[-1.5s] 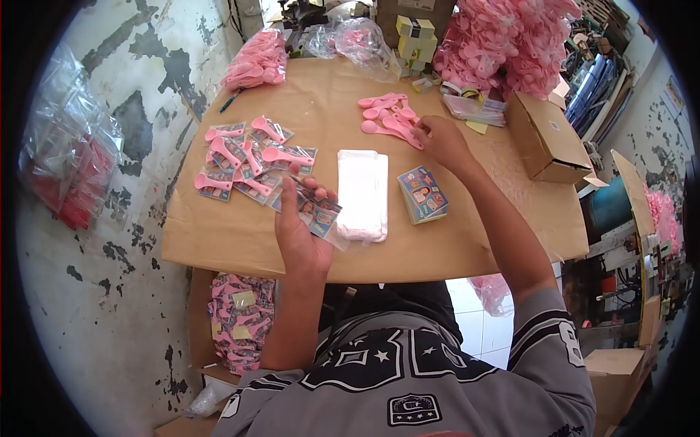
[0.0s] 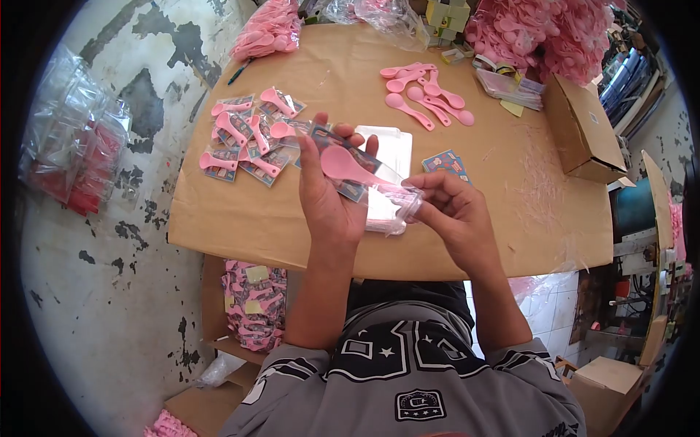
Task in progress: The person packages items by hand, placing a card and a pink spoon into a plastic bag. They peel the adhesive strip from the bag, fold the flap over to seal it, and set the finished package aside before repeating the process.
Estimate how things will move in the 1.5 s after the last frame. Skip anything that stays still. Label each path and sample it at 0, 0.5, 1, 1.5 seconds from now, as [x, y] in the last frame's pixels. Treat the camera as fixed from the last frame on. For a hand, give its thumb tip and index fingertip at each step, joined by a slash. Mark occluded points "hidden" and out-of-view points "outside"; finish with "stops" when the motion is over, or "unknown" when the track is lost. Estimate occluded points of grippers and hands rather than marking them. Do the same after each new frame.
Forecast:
clear plastic bag with printed card: [352, 169] [343, 175] [390, 198] [414, 199]
pink plastic spoon: [357, 173] [332, 159] [387, 176] hidden
left hand: [298, 139]/[322, 116] [313, 141]/[333, 124] [378, 152]/[408, 138] [420, 181]/[421, 153]
right hand: [410, 203]/[407, 183] [447, 206]/[445, 184] [417, 196]/[402, 176] [431, 200]/[436, 157]

